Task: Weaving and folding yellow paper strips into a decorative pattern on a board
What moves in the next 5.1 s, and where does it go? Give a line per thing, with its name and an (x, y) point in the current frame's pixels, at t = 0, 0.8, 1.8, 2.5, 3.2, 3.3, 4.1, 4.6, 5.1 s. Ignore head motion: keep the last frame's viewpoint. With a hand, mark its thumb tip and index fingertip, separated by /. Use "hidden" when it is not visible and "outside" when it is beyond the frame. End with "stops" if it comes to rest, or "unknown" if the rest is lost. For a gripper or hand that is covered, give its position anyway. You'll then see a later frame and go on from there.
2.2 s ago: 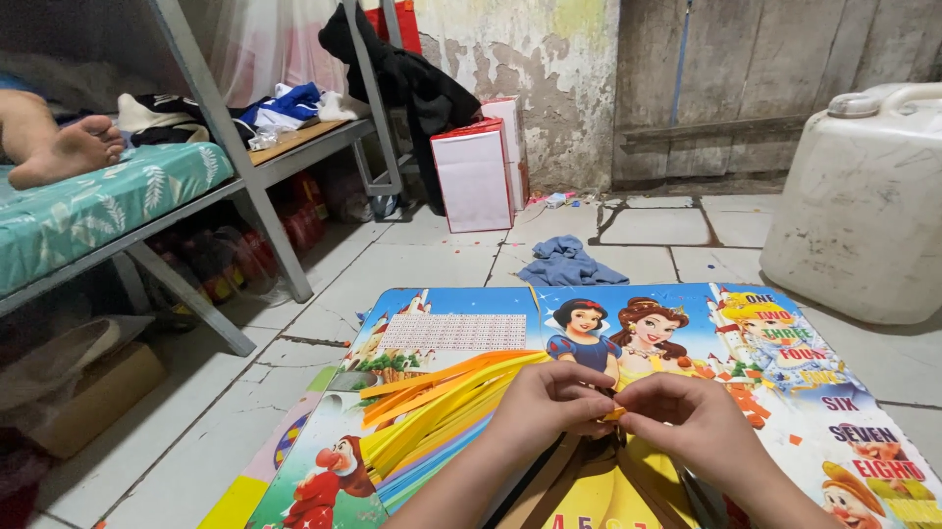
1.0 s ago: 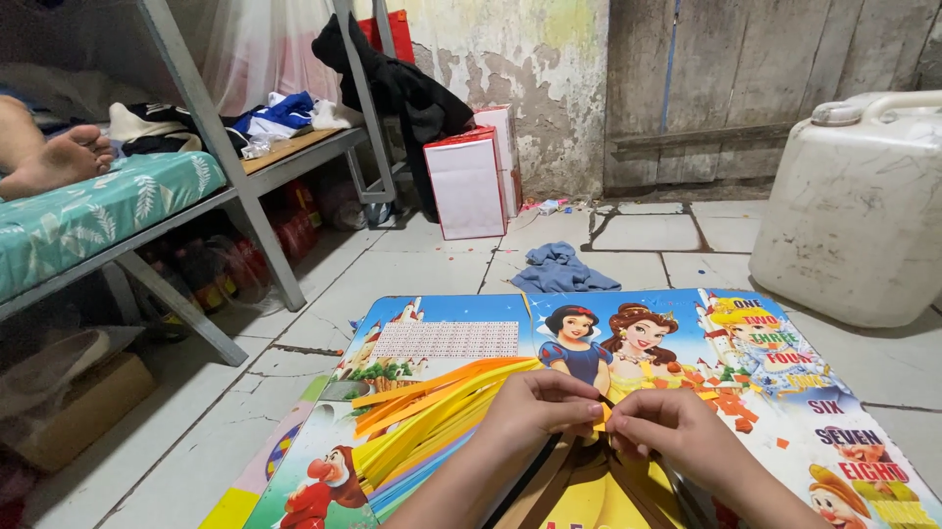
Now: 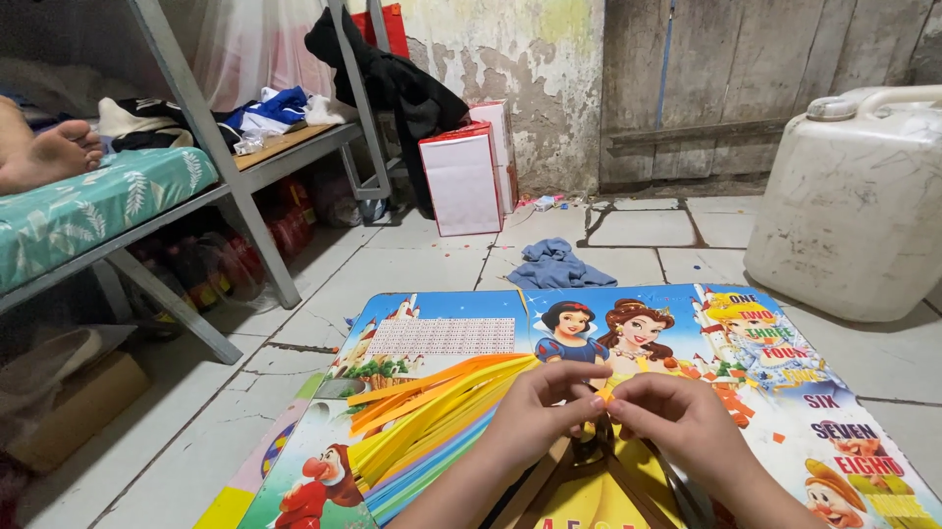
small orange folded paper star: (605, 395) (605, 424) (607, 413) (609, 399) (601, 413) stops
left hand: (601, 405)/(606, 383) (601, 430)/(608, 418) (600, 425)/(610, 408) (598, 405)/(607, 395) (593, 409)/(594, 410) stops
right hand: (615, 409)/(606, 410) (615, 435)/(609, 443) (622, 419)/(618, 430) (619, 413)/(613, 421) (613, 422)/(605, 416) (617, 420)/(608, 416) stops

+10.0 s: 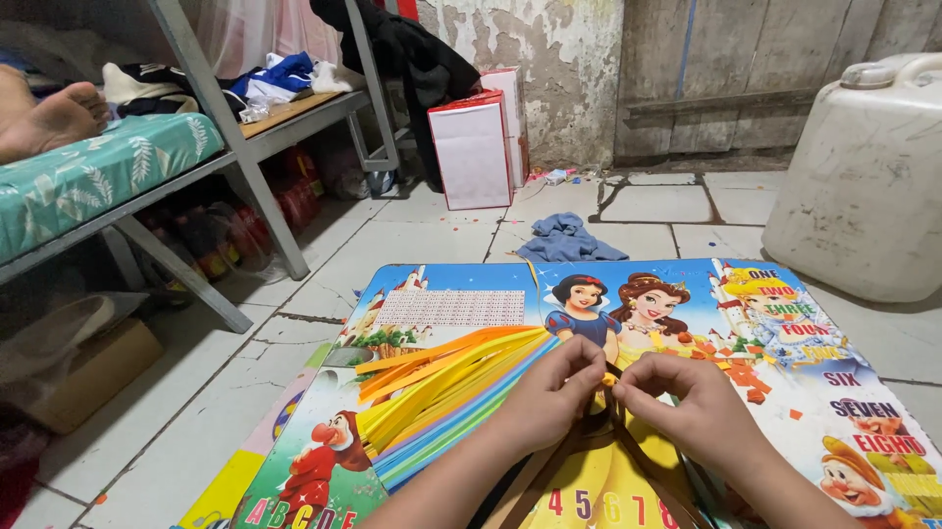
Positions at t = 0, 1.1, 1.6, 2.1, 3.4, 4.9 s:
small orange folded paper star: (609, 379) (594, 361) hidden hidden hidden hidden
long yellow-orange paper strip: hidden hidden hidden hidden (507, 285) (643, 440)
right hand: (623, 397)/(620, 401) (644, 380)/(632, 384) (641, 379)/(629, 377) (643, 364)/(629, 363) (628, 381)/(621, 376) (641, 371)/(629, 363)

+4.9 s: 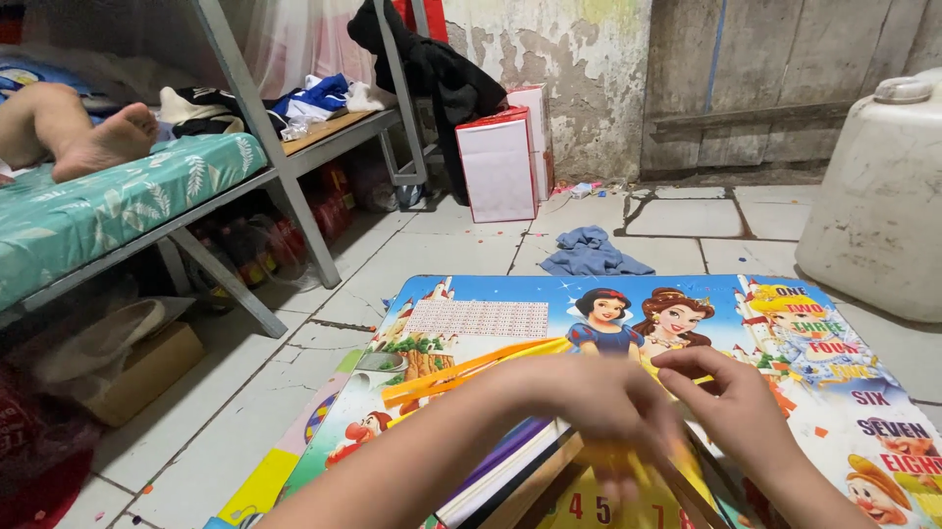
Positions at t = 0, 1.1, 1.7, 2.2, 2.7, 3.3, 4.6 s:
long yellow-orange paper strip: (670, 448) (696, 440) (674, 434) (667, 423) (671, 431) (700, 429) (716, 408)
left hand: (644, 450)/(640, 450) (685, 379)/(684, 381) (656, 371)/(661, 368) (659, 370)/(657, 366) (657, 374)/(657, 369) (650, 355)/(643, 374) (668, 376)/(671, 348)
right hand: (667, 380)/(656, 372) (694, 362)/(686, 358) (705, 354)/(672, 366) (691, 368)/(672, 348) (675, 375)/(652, 360) (662, 391)/(661, 361) (688, 364)/(690, 355)

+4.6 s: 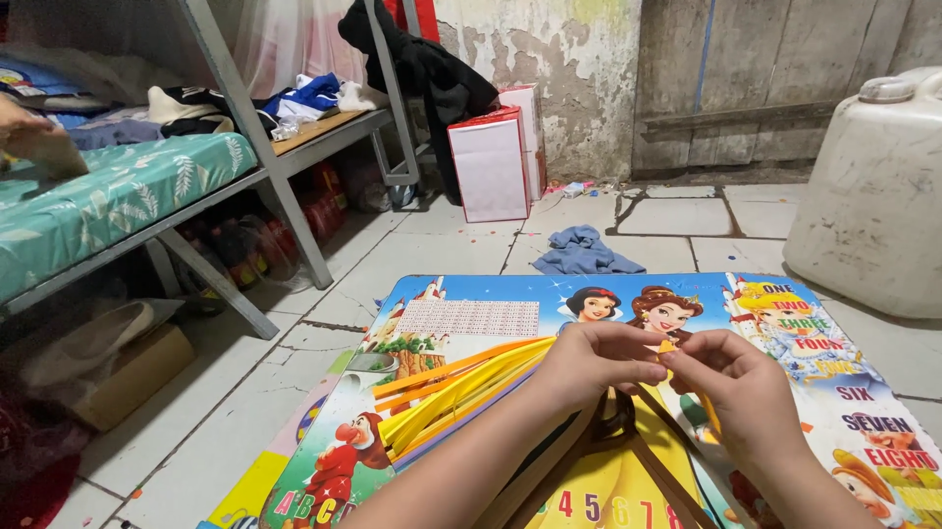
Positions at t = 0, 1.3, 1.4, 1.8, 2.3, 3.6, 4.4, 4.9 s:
long yellow-orange paper strip: (704, 404) (636, 431) (632, 429) (624, 433) (637, 444) (626, 438) (620, 439) (649, 443)
left hand: (657, 373)/(660, 346) (641, 357)/(639, 356) (639, 362)/(635, 360) (639, 382)/(632, 375) (636, 378)/(631, 375) (631, 382)/(633, 367) (640, 377)/(636, 378) (632, 363)/(631, 360)
right hand: (676, 361)/(678, 352) (670, 361)/(655, 360) (669, 364)/(651, 368) (667, 377)/(649, 382) (661, 370)/(646, 376) (657, 369)/(645, 379) (651, 379)/(639, 383) (652, 379)/(638, 359)

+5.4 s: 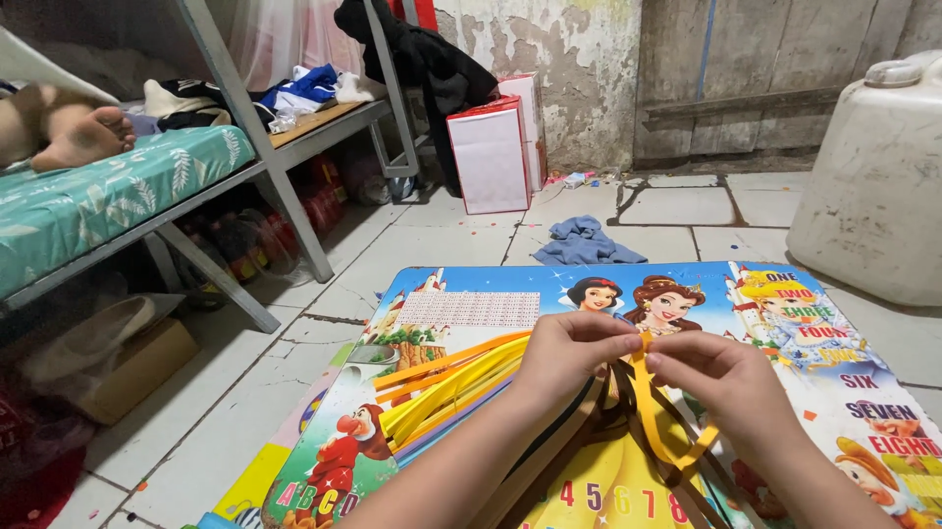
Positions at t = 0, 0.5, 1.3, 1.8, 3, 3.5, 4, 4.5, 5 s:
long yellow-orange paper strip: (651, 426) (662, 432) (659, 438) (660, 434) (665, 438) (677, 437) (672, 437) (664, 443) (659, 430)
left hand: (633, 346)/(633, 339) (642, 355)/(641, 359) (647, 369)/(645, 369) (637, 361)/(641, 354) (646, 370)/(643, 369) (640, 362)/(639, 360) (637, 362)/(641, 360) (649, 375)/(646, 377) (635, 363)/(638, 362)
right hand: (657, 369)/(646, 353) (673, 357)/(658, 355) (668, 369)/(658, 375) (653, 377)/(642, 342) (669, 369)/(657, 375) (655, 385)/(640, 347) (657, 383)/(647, 371) (669, 368)/(658, 370) (647, 389)/(637, 345)

